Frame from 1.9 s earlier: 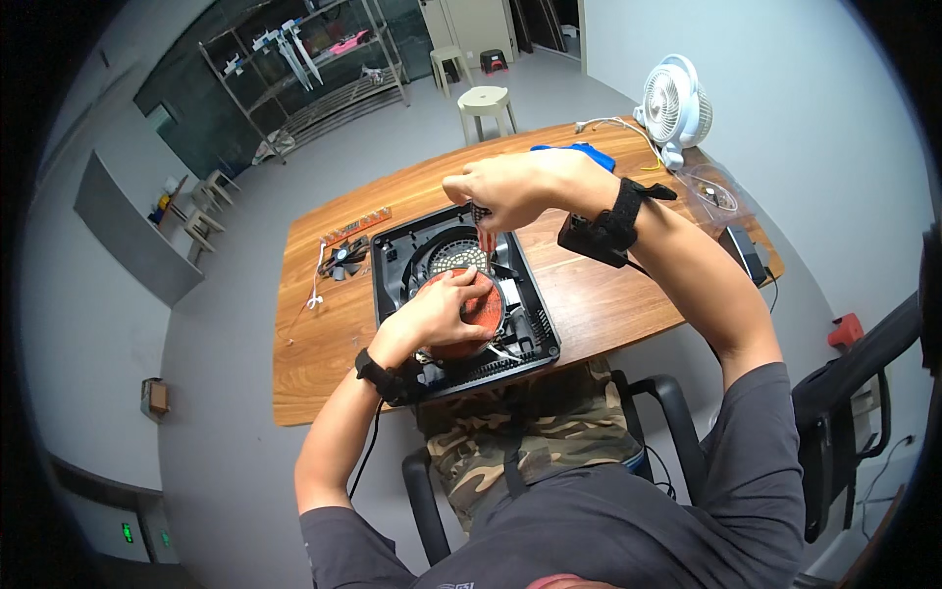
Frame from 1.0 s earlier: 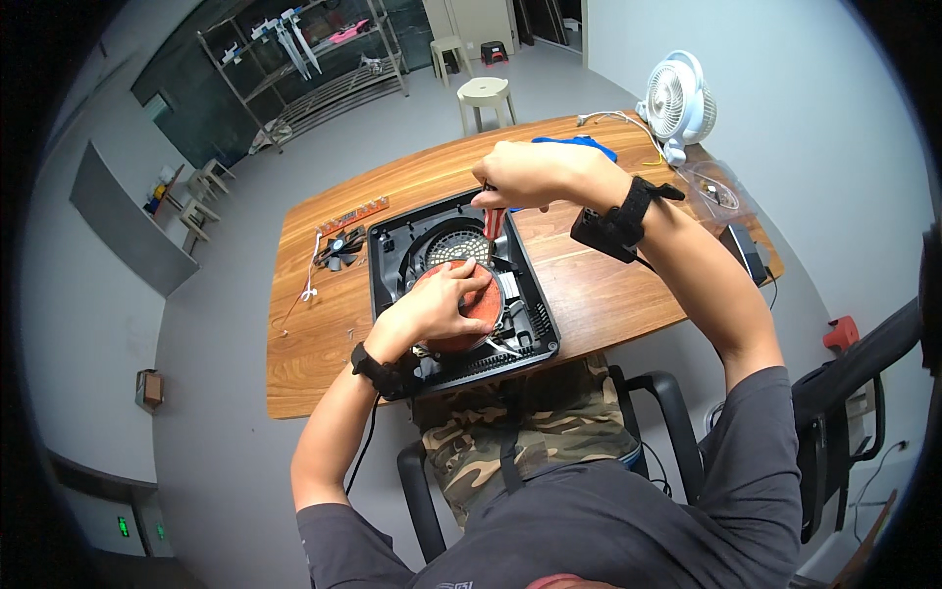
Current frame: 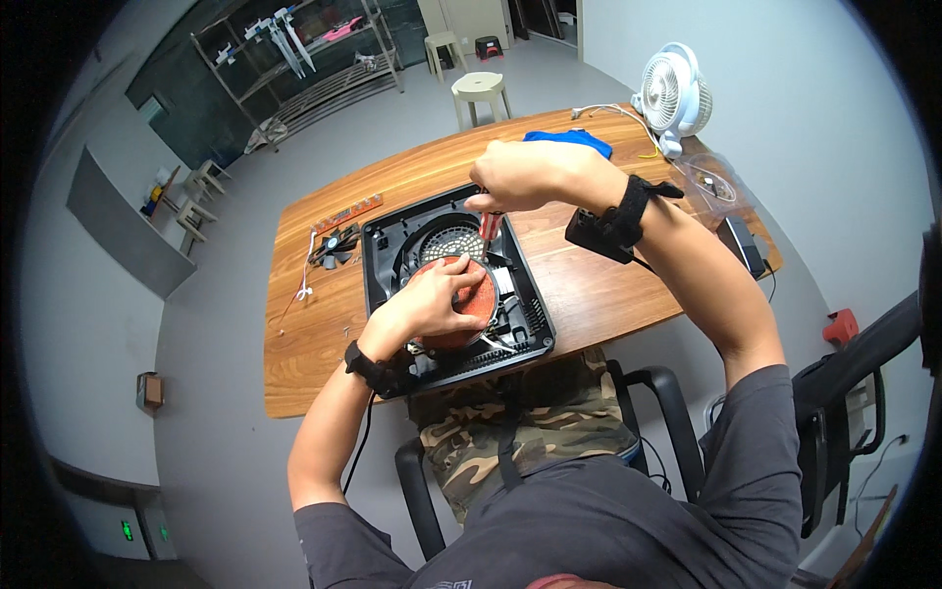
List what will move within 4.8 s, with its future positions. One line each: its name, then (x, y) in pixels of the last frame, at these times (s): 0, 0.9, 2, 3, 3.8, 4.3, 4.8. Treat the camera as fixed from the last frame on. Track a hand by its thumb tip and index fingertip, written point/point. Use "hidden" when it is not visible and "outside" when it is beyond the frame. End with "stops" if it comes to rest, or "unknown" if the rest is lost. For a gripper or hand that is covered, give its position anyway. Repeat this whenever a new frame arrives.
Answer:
red-handled screwdriver: (490, 224) (484, 219) (480, 206) (565, 186) (539, 205) stops
left hand: (481, 329)/(480, 275) (483, 329)/(483, 274) (484, 329)/(482, 274) (471, 308)/(464, 246) (481, 288)/(469, 260) (480, 259)/(478, 259) (496, 261)/(483, 247)
right hand: (479, 211)/(492, 187) (485, 208)/(485, 192) (477, 190)/(478, 169) (571, 170)/(573, 156) (546, 191)/(548, 175) (548, 194)/(553, 179) (554, 191)/(553, 177)

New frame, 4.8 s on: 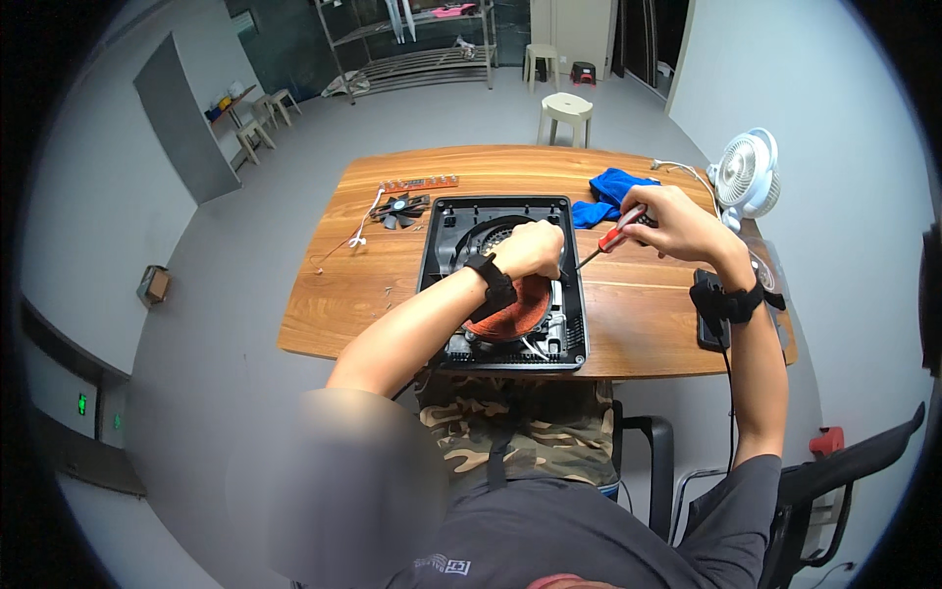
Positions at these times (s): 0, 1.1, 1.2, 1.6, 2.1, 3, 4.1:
red-handled screwdriver: (611, 240) (589, 228) (566, 228) (513, 243) (511, 248) (557, 247) (537, 227)
left hand: (549, 274)/(541, 257) (441, 239)/(441, 238) (405, 250)/(403, 250) (389, 279)/(383, 275) (388, 283)/(392, 279) (393, 281)/(396, 277) (466, 254)/(475, 252)
right hand: (629, 228)/(631, 215) (608, 221)/(612, 204) (586, 217)/(588, 202) (531, 231)/(537, 214) (530, 238)/(533, 218) (572, 242)/(577, 223) (566, 219)/(565, 200)

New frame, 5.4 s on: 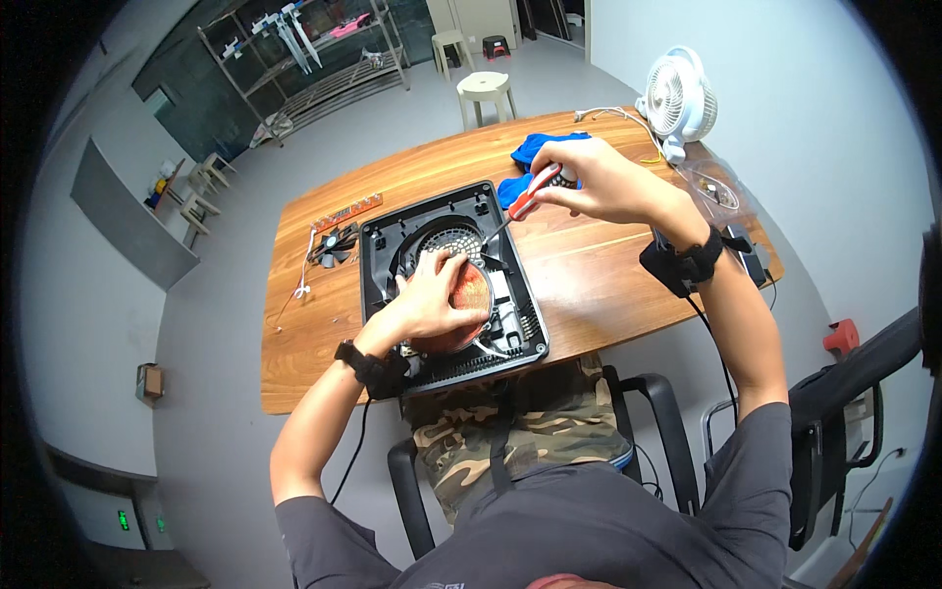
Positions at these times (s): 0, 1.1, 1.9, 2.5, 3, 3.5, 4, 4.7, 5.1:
red-handled screwdriver: (521, 205) (485, 222) (475, 225) (475, 228) (473, 229) (474, 227) stops
right hand: (539, 195)/(543, 174) (495, 218)/(492, 198) (482, 218)/(481, 194) (467, 215)/(479, 187) (444, 206)/(481, 206) (452, 210)/(460, 193) (460, 200)/(474, 191) (450, 198)/(475, 179) (457, 201)/(468, 183)

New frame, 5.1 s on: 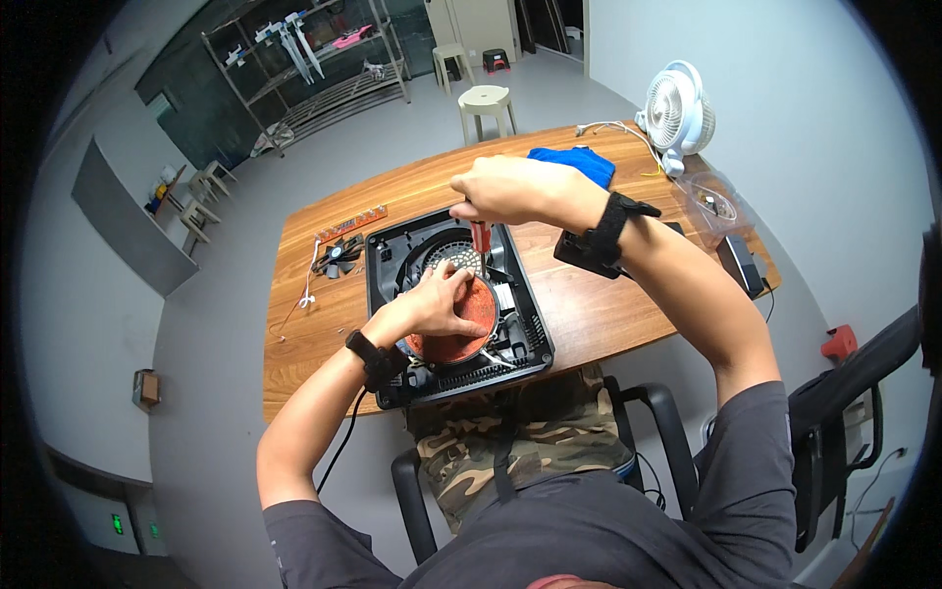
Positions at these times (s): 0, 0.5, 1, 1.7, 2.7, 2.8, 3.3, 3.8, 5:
red-handled screwdriver: (481, 234) (488, 235) (476, 238) (480, 237) (479, 239) (483, 237) (484, 241) (481, 240) (545, 198)
right hand: (463, 214)/(473, 197) (463, 210)/(475, 193) (475, 226)/(470, 209) (466, 221)/(481, 203) (461, 225)/(479, 202) (470, 225)/(466, 199) (472, 230)/(480, 210) (466, 226)/(495, 215) (547, 170)/(567, 167)

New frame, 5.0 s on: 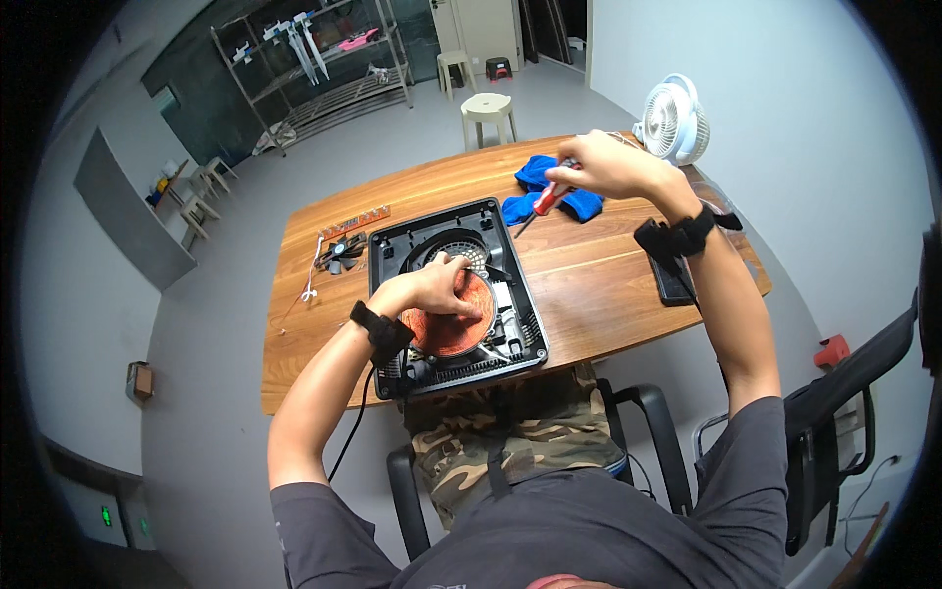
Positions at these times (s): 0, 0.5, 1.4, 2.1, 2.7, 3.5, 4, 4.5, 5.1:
red-handled screwdriver: (546, 200) (574, 217) (577, 261) (567, 259) stops
black cooling fan: (343, 255) (343, 255) (343, 255) (343, 255) (345, 253) (320, 212) (301, 194) (341, 171) (414, 182)
left hand: (477, 318)/(467, 265) (449, 298)/(440, 272) (411, 322)/(405, 306) (323, 320)/(322, 314) (323, 263)/(329, 248) (315, 235)/(314, 220) (300, 215)/(301, 201) (336, 208)/(332, 190) (406, 224)/(402, 207)
right hand: (548, 175)/(567, 173) (583, 203)/(597, 205) (573, 268)/(599, 258) (523, 256)/(542, 261) (520, 256)/(538, 264) (518, 259)/(532, 268) (518, 263)/(528, 267) (511, 229)/(532, 231) (568, 131)/(569, 135)

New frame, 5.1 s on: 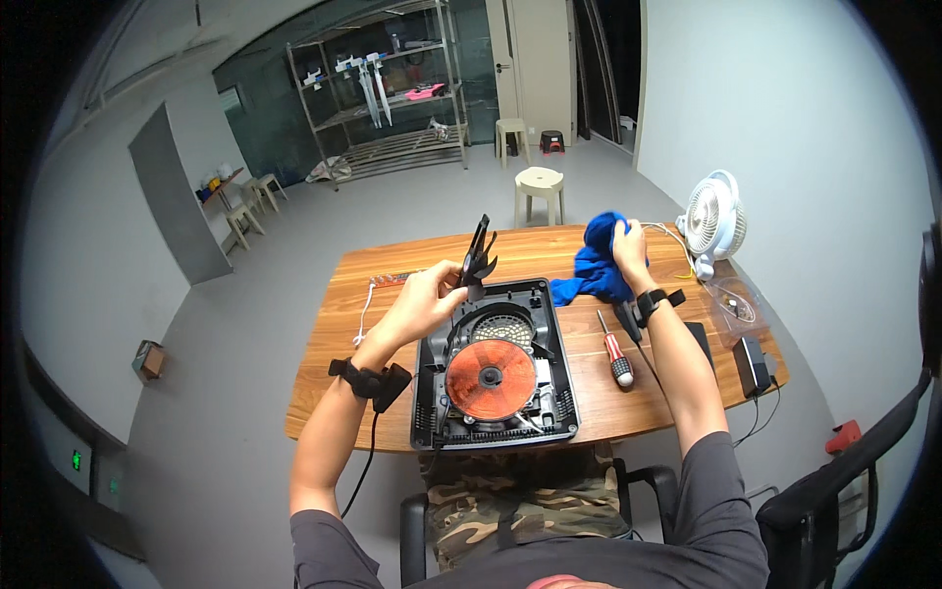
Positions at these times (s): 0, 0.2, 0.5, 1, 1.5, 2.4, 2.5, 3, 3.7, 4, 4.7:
black cooling fan: (477, 256) (504, 250) (526, 269) (502, 283) (509, 291) (502, 302) (504, 302) (502, 329) (491, 329) (503, 342) (500, 333)
blue cloth: (598, 261) (576, 259) (556, 296) (532, 316) (537, 322) (537, 320) (539, 321) (541, 326) (555, 324) (544, 344) (541, 347)
left hand: (464, 293)/(461, 276) (496, 288)/(489, 270) (519, 299)/(515, 278) (503, 314)/(492, 294) (508, 321)/(495, 298) (497, 328)/(487, 305) (496, 330)/(487, 308) (493, 349)/(489, 322) (474, 345)/(477, 320) (479, 352)/(486, 327) (478, 345)/(486, 319)
right hand: (613, 221)/(614, 224) (600, 184)/(586, 187) (569, 239)/(542, 232) (518, 285)/(510, 255) (529, 290)/(517, 277) (533, 291)/(521, 274) (531, 293)/(518, 274) (528, 334)/(517, 301) (549, 307)/(538, 287) (524, 316)/(517, 317) (512, 294)/(529, 302)

